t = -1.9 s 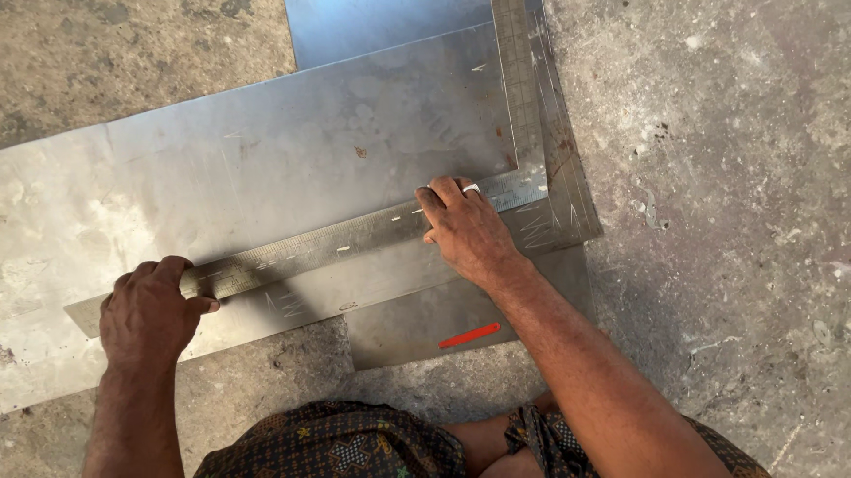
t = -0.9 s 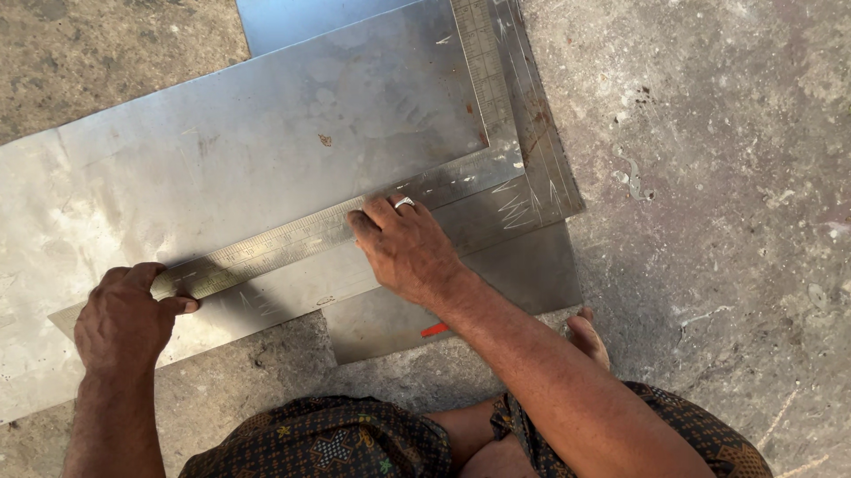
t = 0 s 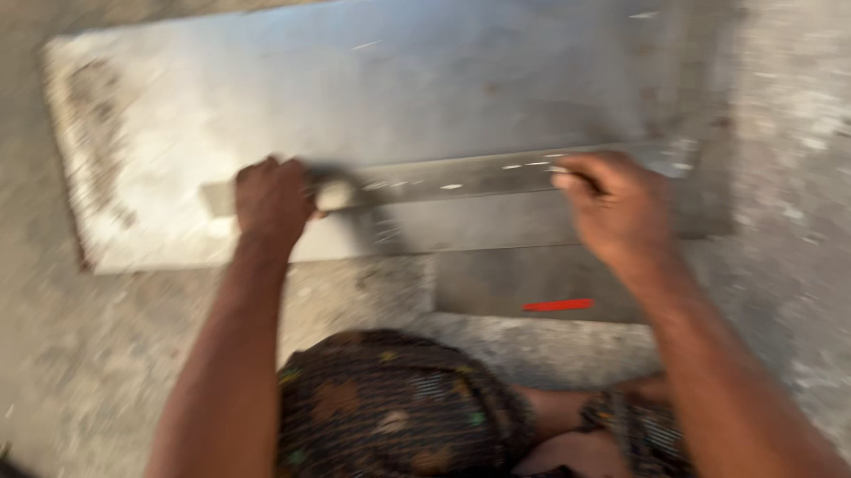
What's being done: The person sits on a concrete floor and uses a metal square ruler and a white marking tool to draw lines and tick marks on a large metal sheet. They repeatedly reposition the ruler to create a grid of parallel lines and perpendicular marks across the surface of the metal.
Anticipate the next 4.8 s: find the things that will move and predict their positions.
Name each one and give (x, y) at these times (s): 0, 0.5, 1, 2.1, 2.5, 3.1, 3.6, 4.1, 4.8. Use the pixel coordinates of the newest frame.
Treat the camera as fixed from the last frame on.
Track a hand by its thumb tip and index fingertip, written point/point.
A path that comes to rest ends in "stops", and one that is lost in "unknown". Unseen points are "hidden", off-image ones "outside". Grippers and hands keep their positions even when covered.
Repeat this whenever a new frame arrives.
steel L-shaped square ruler: (452, 178) (458, 172) (455, 169) (473, 156) (491, 170) (498, 155) (492, 146) (469, 166) (480, 168)
small white marking chalk: (558, 169) (528, 271) (517, 248) (543, 197) (551, 180) (545, 190) stops
left hand: (316, 210)/(295, 184) (298, 182)/(300, 166) (316, 201)/(293, 169) (307, 206)/(278, 177) (312, 217)/(287, 184) (320, 208)/(298, 177) (314, 201)/(287, 176) (327, 203)/(301, 172) (335, 203)/(307, 172)
right hand: (556, 181)/(560, 165) (529, 278)/(532, 266) (524, 253)/(529, 241) (552, 175)/(552, 166) (552, 179)/(558, 173) (551, 194)/(556, 192) (543, 196)/(551, 191) (554, 197)/(557, 194) (555, 192)/(558, 198)

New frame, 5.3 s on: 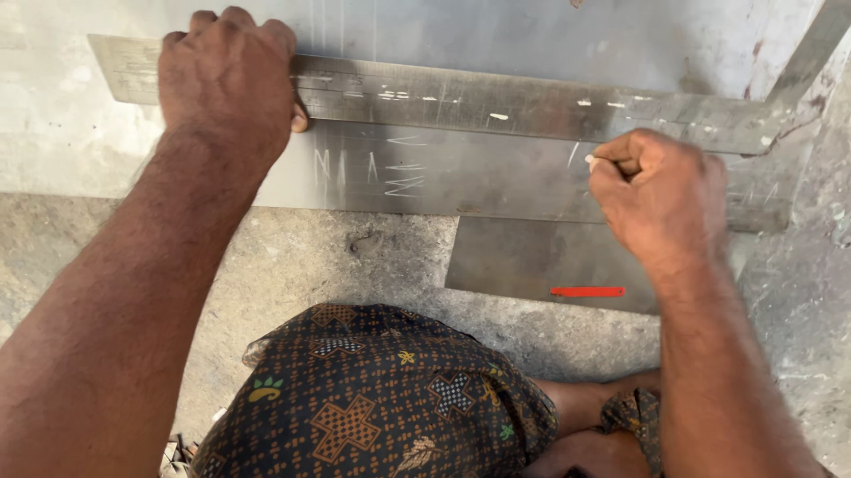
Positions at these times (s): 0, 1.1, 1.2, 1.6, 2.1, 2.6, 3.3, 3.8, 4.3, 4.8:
steel L-shaped square ruler: (501, 104) (498, 96) (498, 95) (494, 94) (416, 79) (401, 83) (407, 87) (412, 87) (380, 87) (388, 90)
small white marking chalk: (589, 159) (790, 114) (783, 107) (778, 105) (706, 105) (671, 114) (683, 107) (681, 108) (634, 141) (635, 136)
left hand: (273, 102)/(259, 65) (282, 102)/(260, 73) (286, 111)/(262, 76) (292, 125)/(260, 71) (256, 111)/(235, 35) (244, 107)/(226, 35) (256, 113)/(228, 57) (262, 112)/(228, 59) (259, 111)/(226, 60) (263, 112)/(234, 59)
right hand: (599, 169)/(596, 160) (793, 125)/(804, 110) (786, 117)/(796, 107) (777, 112)/(791, 111) (713, 109)/(708, 106) (677, 119)/(676, 116) (688, 114)/(686, 108) (685, 113)/(685, 111) (645, 147)/(647, 143) (647, 144)/(645, 139)

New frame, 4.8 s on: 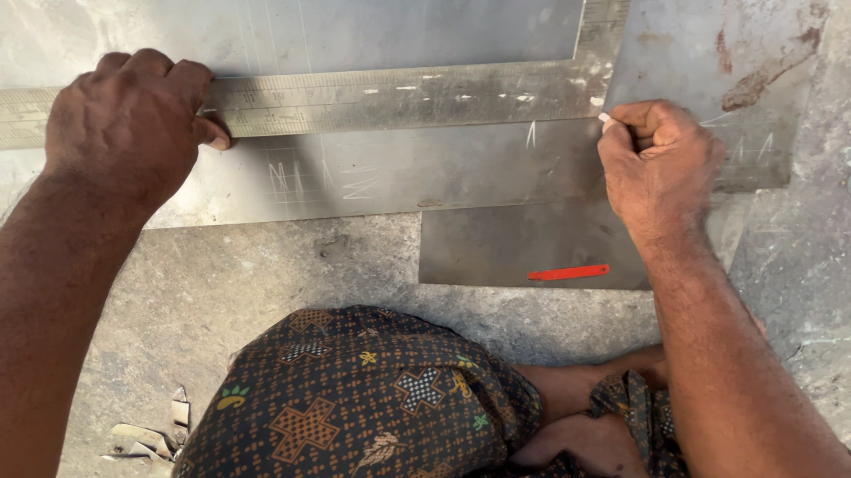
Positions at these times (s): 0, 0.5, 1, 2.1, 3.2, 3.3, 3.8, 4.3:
small white marking chalk: (604, 118) (547, 154) hidden (472, 129) (466, 122) (464, 128) (457, 190) (497, 120)
left hand: (222, 140)/(187, 92) (212, 132)/(188, 98) (209, 130)/(178, 89) (211, 121)/(184, 82) (211, 123)/(189, 89) stops
right hand: (617, 125)/(615, 120) (563, 164)/(558, 152) (411, 251)/(388, 216) (481, 132)/(484, 138) (479, 126)/(478, 133) (470, 137)/(471, 144) (465, 196)/(467, 175) (506, 126)/(512, 127)

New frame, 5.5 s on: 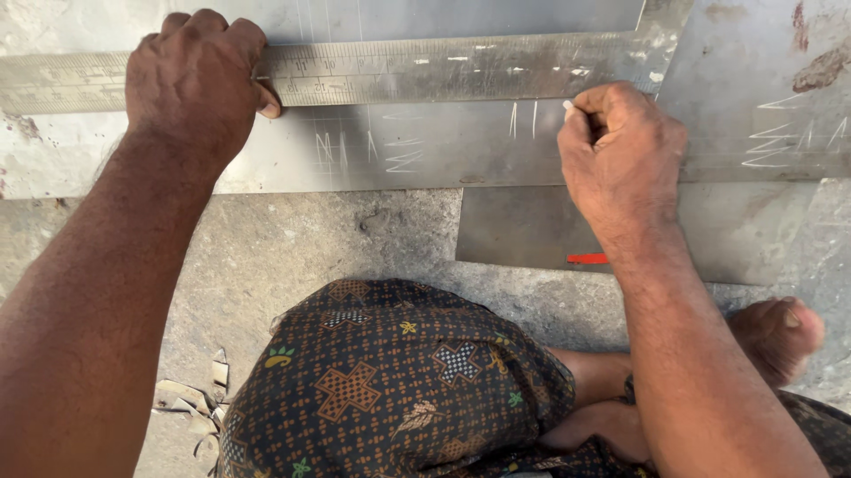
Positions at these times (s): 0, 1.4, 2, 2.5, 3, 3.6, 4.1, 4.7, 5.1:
steel L-shaped square ruler: (396, 72) (388, 69) (365, 58) (371, 59) (373, 62) (376, 66) (381, 65) (388, 64) (396, 46)
small white marking chalk: (568, 105) (662, 100) (649, 99) (637, 96) (634, 96) (621, 97) (611, 97) (661, 76) outside
left hand: (270, 101)/(245, 59) (263, 108)/(233, 62) (251, 98)/(225, 52) (248, 93)/(213, 53) (247, 96)/(206, 63) (251, 92)/(215, 59) (259, 99)/(222, 60) (264, 86)/(235, 66) (269, 80)/(245, 44)
right hand: (575, 111)/(579, 109) (667, 112)/(672, 114) (649, 106)/(662, 107) (639, 105)/(646, 117) (638, 109)/(645, 120) (634, 130)/(638, 128) (623, 108)/(624, 121) (660, 92)/(666, 88) outside

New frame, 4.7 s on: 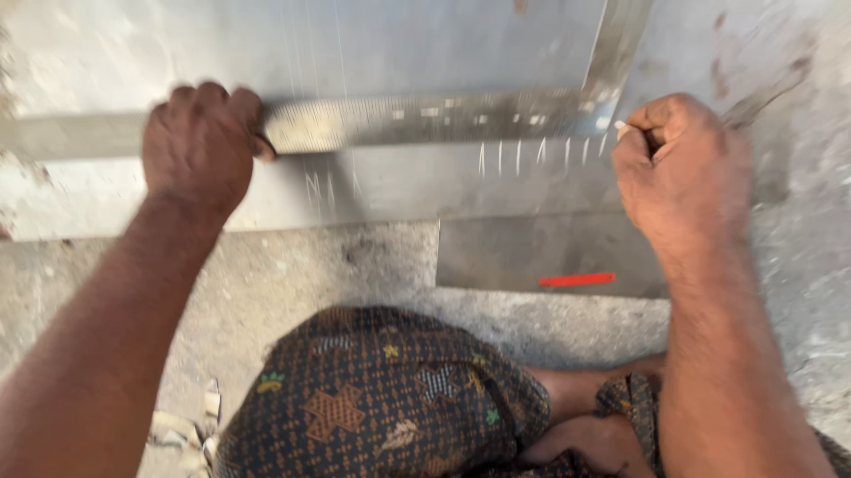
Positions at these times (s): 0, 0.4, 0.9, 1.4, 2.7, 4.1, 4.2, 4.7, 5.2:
steel L-shaped square ruler: (379, 119) (382, 107) outside outside outside outside outside outside outside
small white marking chalk: (621, 126) (601, 56) hidden hidden outside outside outside outside outside
left hand: (266, 143)/(241, 126) (270, 138)/(250, 108) outside outside outside outside outside outside outside
right hand: (621, 140)/(627, 137) (607, 57)/(603, 61) outside unknown

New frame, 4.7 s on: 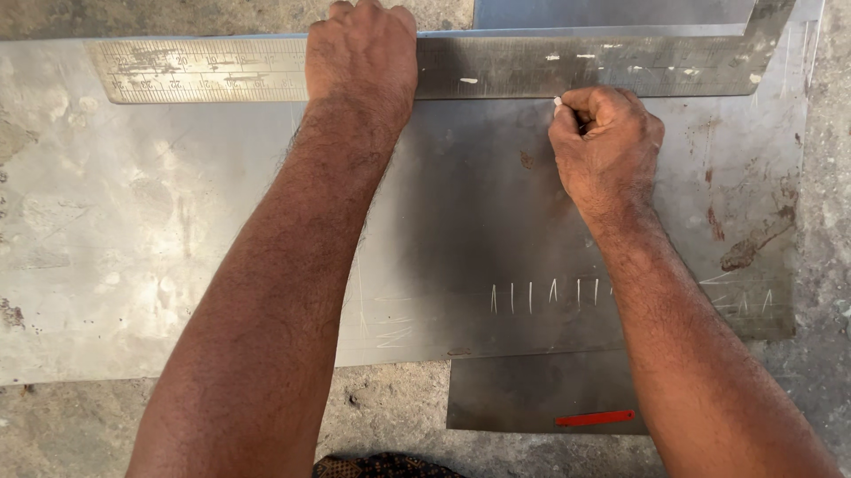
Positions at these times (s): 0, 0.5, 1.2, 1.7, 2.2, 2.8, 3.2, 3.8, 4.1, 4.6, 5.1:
steel L-shaped square ruler: (468, 68) (467, 60) (468, 49) (465, 57) (381, 74) (366, 84) (365, 84) (367, 81) (360, 80) stops
small white marking chalk: (557, 101) (552, 142) (552, 86) (734, 56) (666, 60) (607, 82) (607, 85) (600, 84) (609, 87) (590, 102) hidden
left hand: (377, 77)/(378, 46) (386, 69)/(383, 35) (383, 64)/(380, 25) (380, 65)/(377, 35) (311, 116)/(287, 56) (279, 119)/(245, 58) (287, 115)/(253, 53) (284, 112)/(290, 41) (285, 110)/(284, 53) (288, 108)/(278, 52) (283, 97)/(286, 39)
right hand: (565, 111)/(565, 113) (566, 141)/(567, 135) (559, 89)/(560, 88) (739, 63)/(747, 57) (664, 61)/(674, 52) (611, 85)/(609, 83) (611, 91)/(611, 93) (603, 90)/(603, 87) (611, 94)/(611, 91) (605, 106)/(603, 107) (606, 116)/(598, 118)

